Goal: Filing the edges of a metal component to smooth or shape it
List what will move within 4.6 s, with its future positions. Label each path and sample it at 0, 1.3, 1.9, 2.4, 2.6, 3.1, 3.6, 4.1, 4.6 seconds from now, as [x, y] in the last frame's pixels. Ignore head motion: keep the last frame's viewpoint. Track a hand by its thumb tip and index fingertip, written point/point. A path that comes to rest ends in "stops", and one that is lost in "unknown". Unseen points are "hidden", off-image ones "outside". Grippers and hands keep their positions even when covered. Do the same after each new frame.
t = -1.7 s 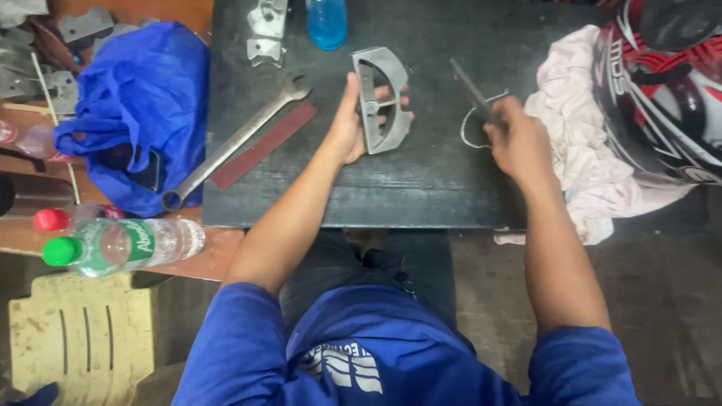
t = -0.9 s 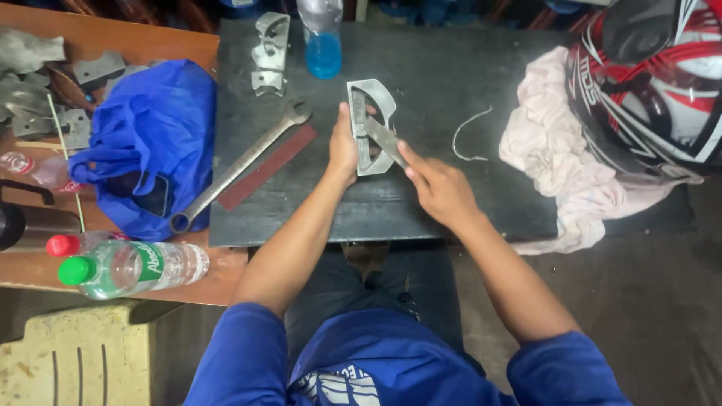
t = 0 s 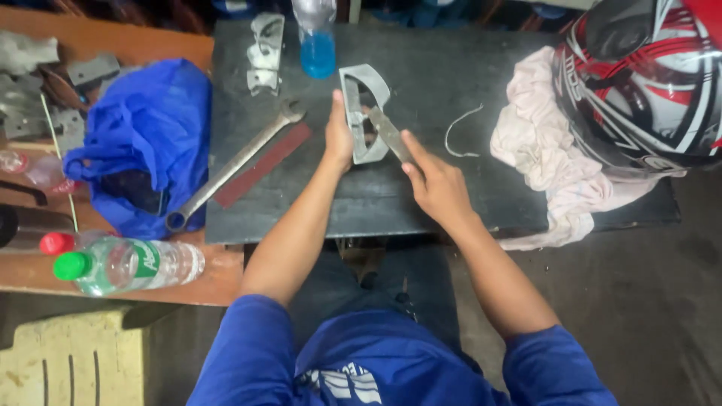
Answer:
silver arched metal bracket: [363, 115] [369, 118] [385, 118] [392, 121] [388, 123] [390, 132] [392, 133] stops
flat metal file: [395, 139] [389, 132] [413, 155] [408, 149] [405, 143] [404, 155] [412, 161] [415, 155] [408, 148]
left hand: [337, 92]/[365, 106] [349, 99]/[355, 69] [378, 125]/[375, 84] [384, 138]/[378, 88] [386, 136]/[374, 83] [387, 144]/[375, 84] [388, 141]/[375, 84] stops
right hand: [407, 166]/[403, 136] [403, 160]/[396, 128] [432, 186]/[421, 152] [442, 184]/[418, 146] [425, 168]/[409, 134] [422, 177]/[406, 145] [436, 191]/[421, 157] [440, 188]/[424, 153] [428, 175]/[414, 142]

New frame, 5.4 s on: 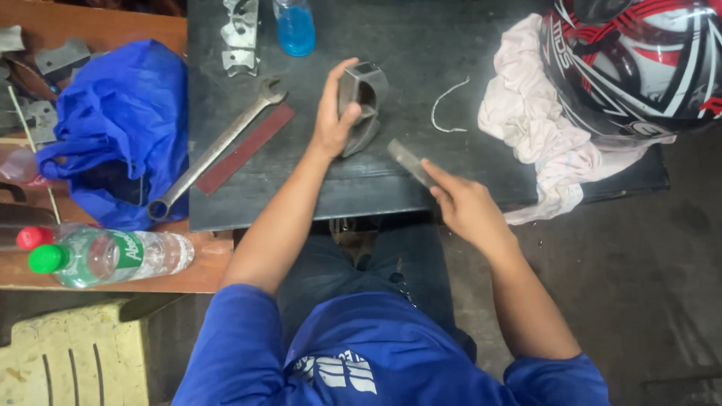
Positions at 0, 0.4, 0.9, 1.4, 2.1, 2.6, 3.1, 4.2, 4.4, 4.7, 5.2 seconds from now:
silver arched metal bracket: [363, 108] [349, 115] [360, 130] [365, 140] [364, 133] [350, 129] [365, 135] [389, 131] [379, 125] [360, 136] [362, 125]
flat metal file: [415, 167] [405, 164] [372, 138] [358, 140] [354, 126] [350, 128] [346, 129] [396, 129] [420, 119] [401, 134] [356, 111]
left hand: [355, 107]/[354, 63] [326, 82]/[355, 95] [343, 85]/[381, 97] [372, 87]/[394, 108] [358, 92]/[384, 101] [335, 87]/[378, 94] [371, 88]/[377, 97] [383, 169]/[380, 134] [368, 141]/[364, 132] [321, 115]/[337, 105] [350, 133]/[335, 105]
right hand: [434, 191]/[425, 162] [420, 189]/[412, 160] [392, 160]/[379, 137] [384, 164]/[371, 145] [394, 153]/[368, 137] [391, 153]/[366, 138] [378, 152]/[359, 135] [416, 169]/[412, 142] [437, 168]/[437, 138] [421, 178]/[418, 150] [379, 157]/[374, 127]

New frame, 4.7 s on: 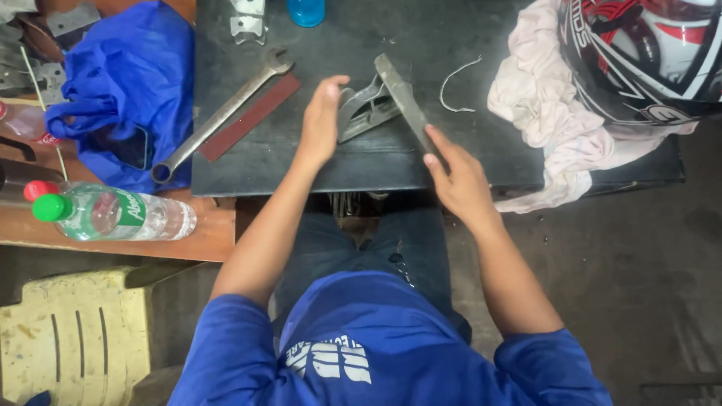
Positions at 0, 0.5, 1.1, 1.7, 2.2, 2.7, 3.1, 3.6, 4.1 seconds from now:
silver arched metal bracket: [368, 109] [371, 100] [372, 103] [376, 114] [383, 119] [383, 110] [379, 89] stops
flat metal file: [410, 108] [365, 84] [431, 131] [375, 102] [365, 84] [373, 87] [379, 88] [362, 55] [362, 50]
left hand: [330, 86]/[346, 77] [358, 108]/[344, 78] [360, 111]/[341, 71] [371, 135]/[357, 113] [370, 140]/[363, 123] [370, 134]/[363, 114] [362, 97]/[355, 82] stops
right hand: [427, 155]/[425, 126] [385, 132]/[382, 101] [454, 187]/[455, 159] [397, 157]/[393, 130] [384, 139]/[379, 112] [391, 143]/[389, 116] [396, 149]/[396, 120] [373, 114]/[375, 86] [372, 105]/[373, 75]

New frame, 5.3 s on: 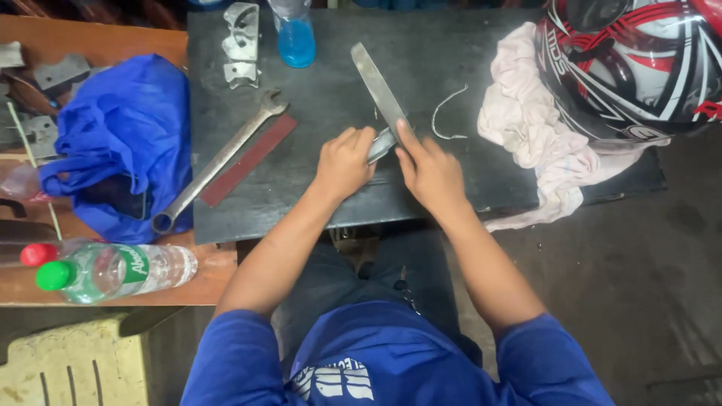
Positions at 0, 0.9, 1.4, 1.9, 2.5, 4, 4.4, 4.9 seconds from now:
silver arched metal bracket: [380, 144] [368, 129] [370, 128] [378, 137] [374, 128] [364, 125] [366, 121] [368, 119]
flat metal file: [385, 99] [401, 155] [366, 113] [374, 116] [378, 130] [361, 102] [382, 149] [384, 160]
left hand: [374, 156]/[370, 145] [361, 146]/[354, 130] [364, 148]/[356, 130] [370, 156]/[366, 140] [363, 150]/[358, 131] [354, 143]/[351, 125] stops
right hand: [398, 152]/[395, 125] [421, 202]/[417, 181] [386, 163]/[381, 136] [393, 166]/[390, 140] [391, 182]/[390, 154] [370, 154]/[372, 126] [392, 200]/[393, 173] [397, 215]/[396, 186]

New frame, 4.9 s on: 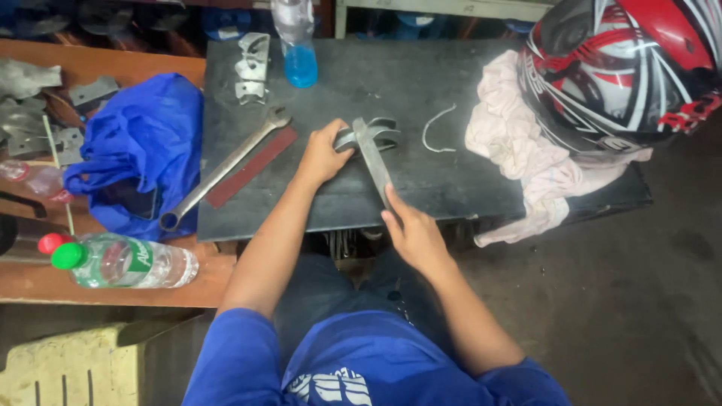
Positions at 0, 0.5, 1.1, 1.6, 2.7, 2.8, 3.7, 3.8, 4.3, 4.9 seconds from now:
silver arched metal bracket: [367, 136] [366, 140] hidden hidden hidden hidden [349, 121] stops
flat metal file: [376, 165] [359, 131] [429, 156] hidden hidden hidden [437, 154] stops
right hand: [387, 215]/[387, 189] [372, 181]/[371, 151] [431, 171]/[434, 147] [429, 174]/[437, 160] [381, 255]/[387, 234] [383, 248]/[388, 228] [388, 182]/[392, 181] [380, 173]/[384, 171] [412, 210]/[414, 205] [419, 220]/[425, 212]

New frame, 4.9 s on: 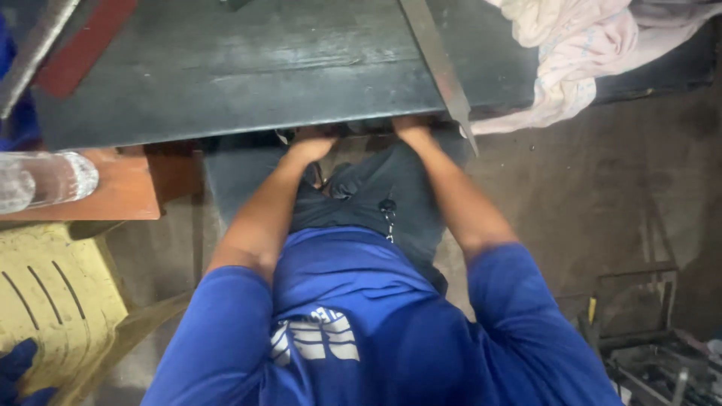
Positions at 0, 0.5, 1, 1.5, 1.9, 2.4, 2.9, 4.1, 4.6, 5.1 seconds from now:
larger tarnished arched metal bracket: hidden [357, 164] [297, 43] [293, 47] [293, 69] [290, 59] [294, 52] [292, 47] [275, 46] [271, 42]
left hand: [344, 133]/[338, 135] [307, 183]/[308, 155] [241, 66]/[218, 22] [250, 78]/[222, 31] [254, 93]/[231, 58] [244, 86]/[208, 29] [245, 74]/[202, 12] [243, 76]/[183, 0] [235, 73]/[203, 19] [224, 68]/[197, 16]
right hand: [404, 116]/[413, 103] [415, 168]/[422, 150] [369, 21]/[365, 11] [363, 60]/[358, 3] [364, 82]/[342, 19] [357, 66]/[345, 17] [357, 51]/[342, 9] [345, 59]/outside [335, 59]/[342, 47] [339, 57]/[331, 42]

